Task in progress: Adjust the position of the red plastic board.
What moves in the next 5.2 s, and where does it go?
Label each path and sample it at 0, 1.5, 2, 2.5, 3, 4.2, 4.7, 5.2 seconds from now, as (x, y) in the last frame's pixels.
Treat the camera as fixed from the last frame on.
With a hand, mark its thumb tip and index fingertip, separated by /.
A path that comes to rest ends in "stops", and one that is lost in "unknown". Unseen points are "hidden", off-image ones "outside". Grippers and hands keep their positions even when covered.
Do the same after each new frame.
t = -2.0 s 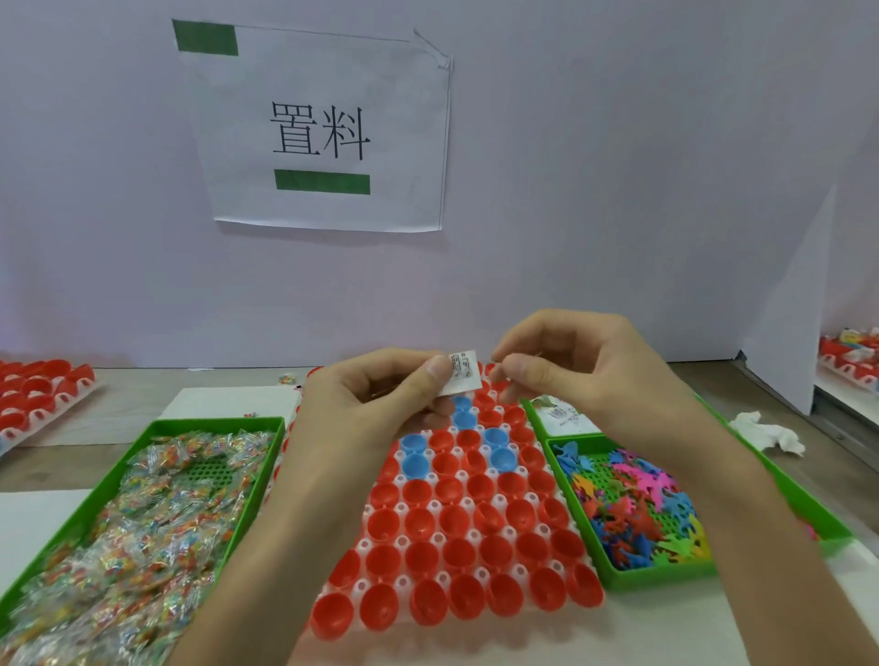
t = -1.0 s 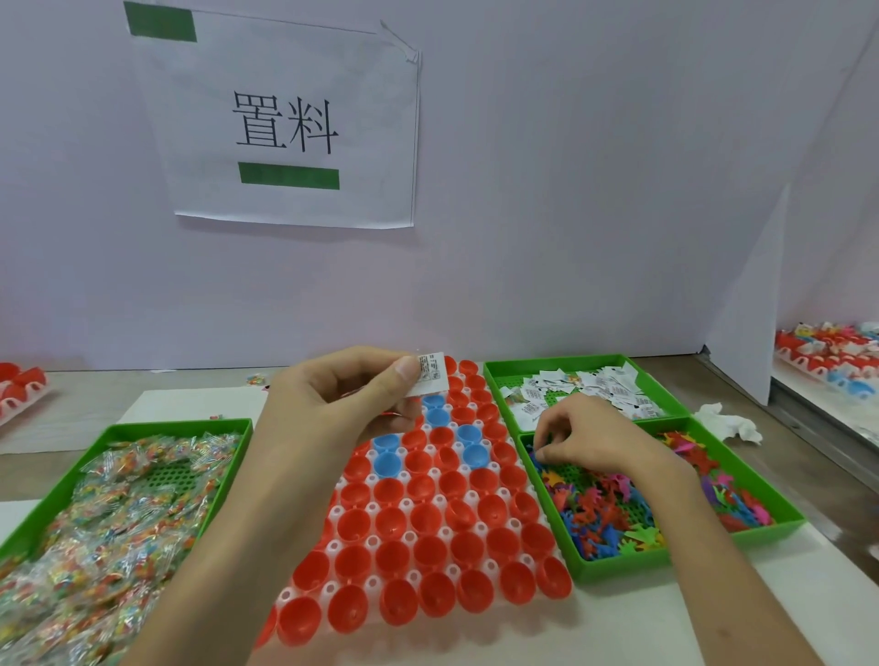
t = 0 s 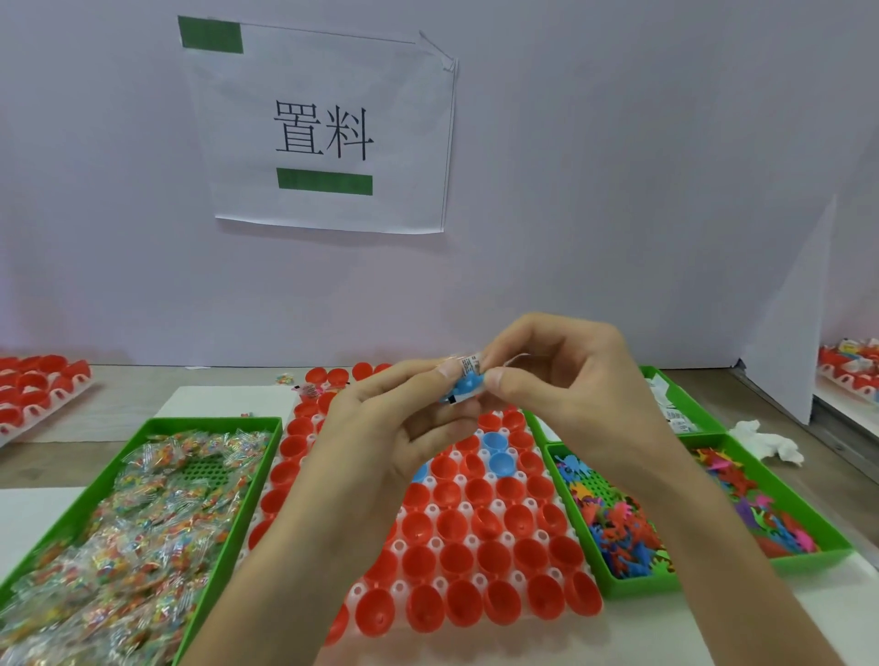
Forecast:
white printed paper slip: (468, 368) (467, 348) (458, 366) (469, 369) (453, 369) hidden (477, 383) (477, 383)
small blue plastic toy: (467, 386) (458, 366) (448, 393) (446, 377) (445, 361) hidden hidden hidden
left hand: (455, 368)/(482, 363) (455, 364)/(472, 364) (432, 371)/(455, 376) (461, 376)/(474, 370) (430, 370)/(438, 354) (246, 462)/(237, 451) (239, 472)/(235, 453) (234, 441)/(236, 437)
right hand: (482, 374)/(483, 375) (480, 369)/(475, 361) (463, 397)/(461, 375) (468, 363)/(474, 363) (451, 363)/(450, 354) (475, 379)/(473, 381) (490, 350)/(481, 351) (585, 431)/(587, 434)

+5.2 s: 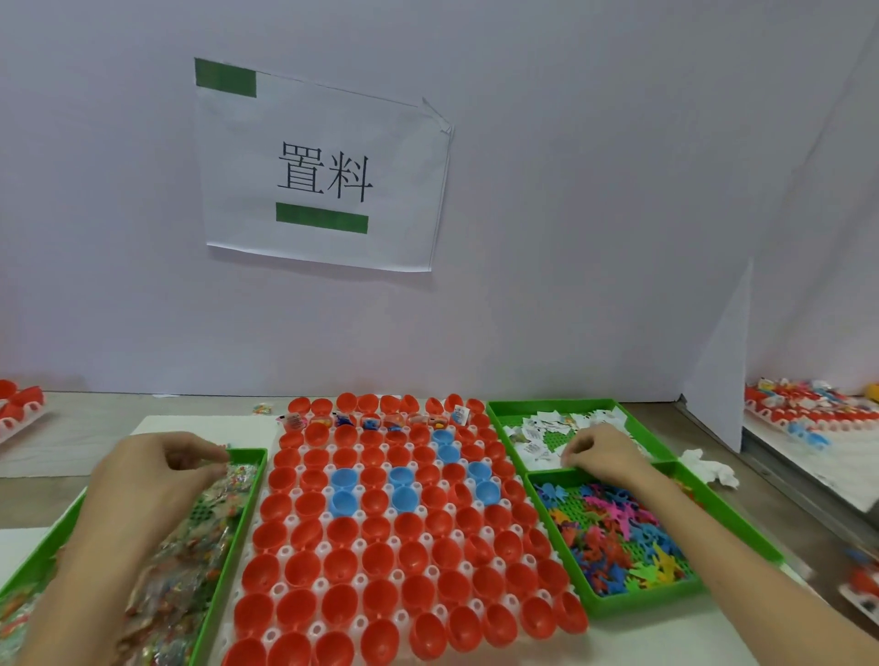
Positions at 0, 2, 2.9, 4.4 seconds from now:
white printed paper slip: hidden (568, 595) (549, 615) (574, 638)
left hand: (224, 473)/(230, 468) (580, 644)/(566, 563) (547, 615)/(548, 584) (571, 635)/(579, 649)
right hand: (558, 461)/(560, 463) (567, 601)/(553, 521) (554, 632)/(536, 566) (630, 531)/(633, 523)

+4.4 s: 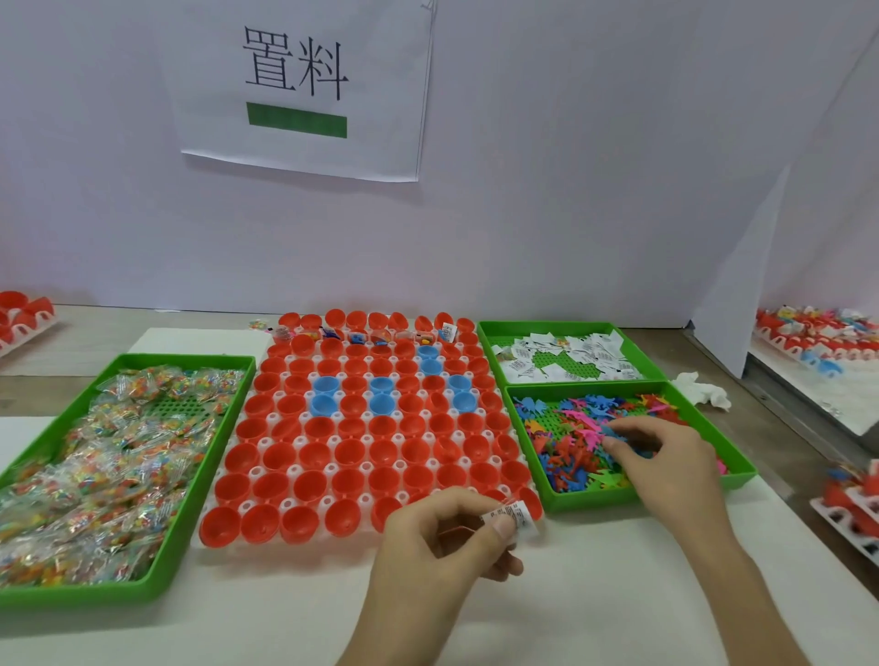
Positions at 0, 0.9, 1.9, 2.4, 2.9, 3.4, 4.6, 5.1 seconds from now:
white printed paper slip: (512, 518) (492, 502) (481, 497) (490, 492) (490, 494) (478, 485) hidden hidden
small blue plastic toy: (608, 433) hidden (486, 494) (491, 486) (491, 502) (479, 487) hidden hidden
left hand: (511, 515)/(515, 526) (490, 497)/(503, 504) (487, 498)/(498, 492) (479, 488)/(501, 483) (486, 494)/(503, 484) (477, 491)/(492, 467) unknown
right hand: (601, 441)/(604, 432) (602, 429)/(610, 411) (499, 495)/(500, 469) (500, 481)/(506, 458) (498, 501)/(503, 466) (479, 491)/(483, 468) unknown

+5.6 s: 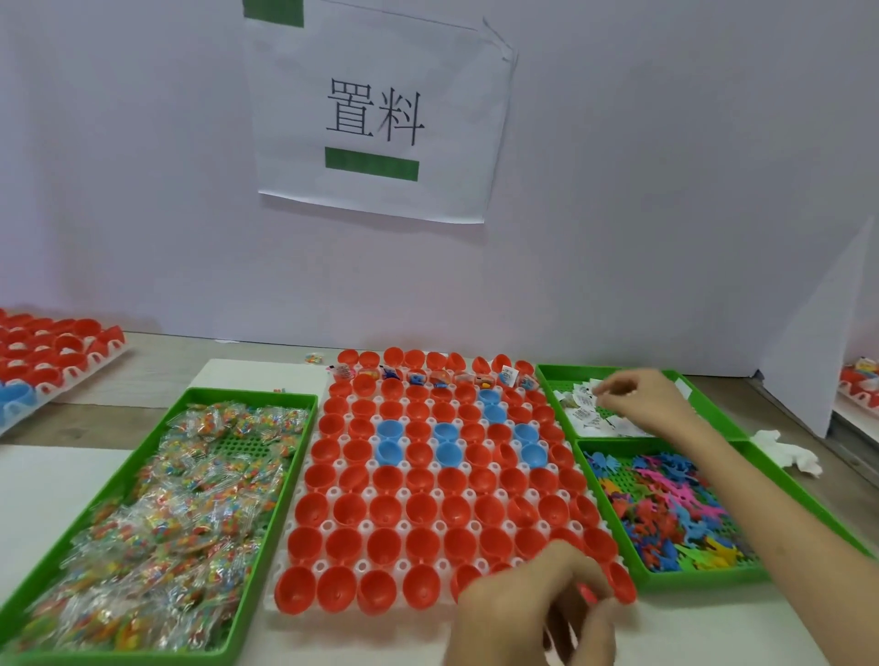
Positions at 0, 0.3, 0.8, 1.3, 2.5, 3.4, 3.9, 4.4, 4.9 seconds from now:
clear candy packet: hidden hidden hidden (237, 440) (523, 312) hidden hidden hidden hidden
white printed paper slip: hidden hidden hidden (662, 407) (548, 319) (557, 332) (552, 343) (567, 373) hidden
small pink plastic toy: hidden hidden hidden hidden hidden (640, 479) (622, 384) (577, 392) (585, 371)

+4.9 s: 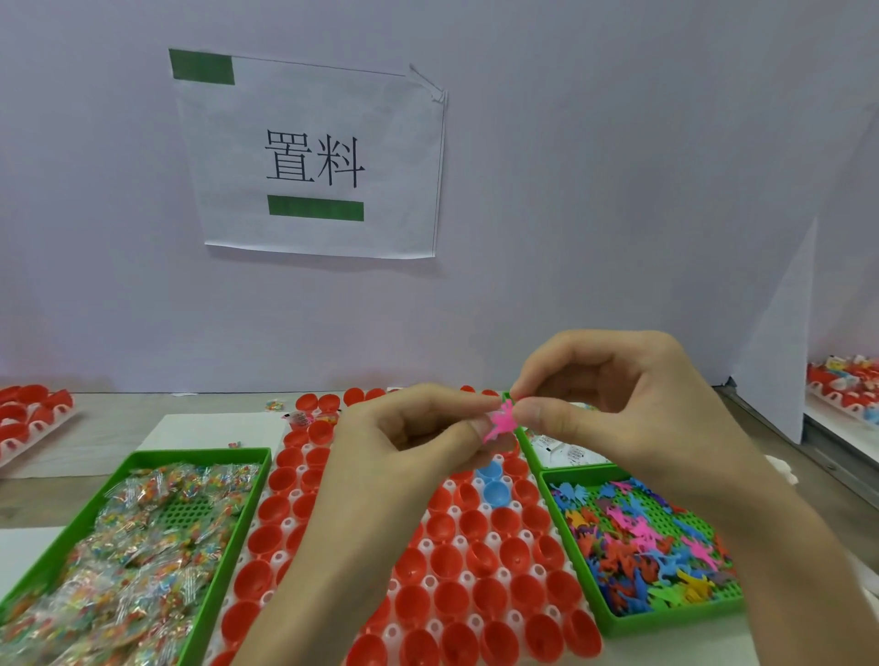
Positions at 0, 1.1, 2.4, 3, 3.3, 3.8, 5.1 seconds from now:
white printed paper slip: hidden (487, 390) (486, 392) (292, 423) hidden hidden (283, 458)
small pink plastic toy: (501, 420) (496, 389) (473, 403) (295, 429) hidden hidden (283, 466)
left hand: (497, 424)/(511, 406) (485, 414)/(484, 384) (474, 399)/(476, 388) (223, 377)/(219, 338) (197, 361)/(198, 334) (149, 360)/(150, 336) (207, 516)/(235, 478)
right hand: (512, 412)/(515, 402) (503, 386)/(512, 374) (477, 407)/(475, 391) (284, 414)/(288, 413) (281, 436)/(284, 438) (267, 451)/(274, 454) (563, 454)/(574, 452)

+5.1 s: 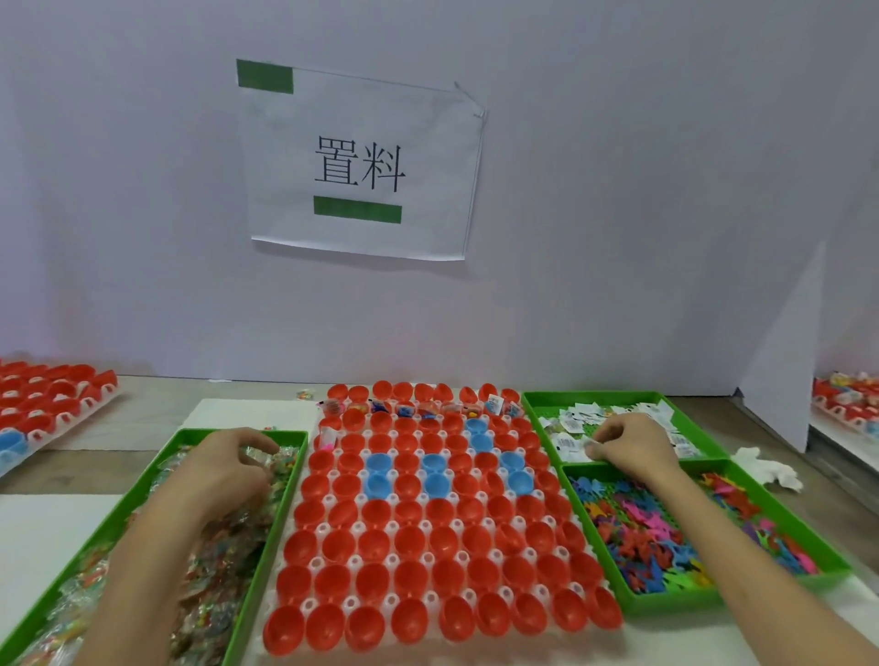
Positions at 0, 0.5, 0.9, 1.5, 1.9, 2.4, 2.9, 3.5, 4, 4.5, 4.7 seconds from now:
white printed paper slip: (591, 445) (551, 388) (499, 411) (502, 404) (493, 401) (488, 403) (493, 406) (487, 394) (501, 403) (502, 398) (485, 394)
small red plastic toy: hidden hidden hidden hidden hidden (616, 494) (582, 411) (525, 392) hidden hidden hidden
left hand: (255, 489)/(278, 456) (346, 374)/(351, 337) (501, 393)/(493, 365) (502, 398)/(503, 362) (492, 395)/(495, 359) (485, 395)/(492, 366) (488, 396)/(492, 374) (485, 385)/(480, 372) (498, 406)/(504, 389) (493, 402)/(498, 381) (489, 412)/(488, 373)
right hand: (580, 451)/(591, 449) (532, 398)/(547, 397) (481, 433)/(504, 388) (528, 467)/(502, 399) (619, 537)/(596, 504) (615, 487)/(603, 481) (583, 398)/(565, 377) (529, 397)/(534, 382) (500, 426)/(509, 404) (486, 416)/(499, 389) (484, 407)/(492, 389)

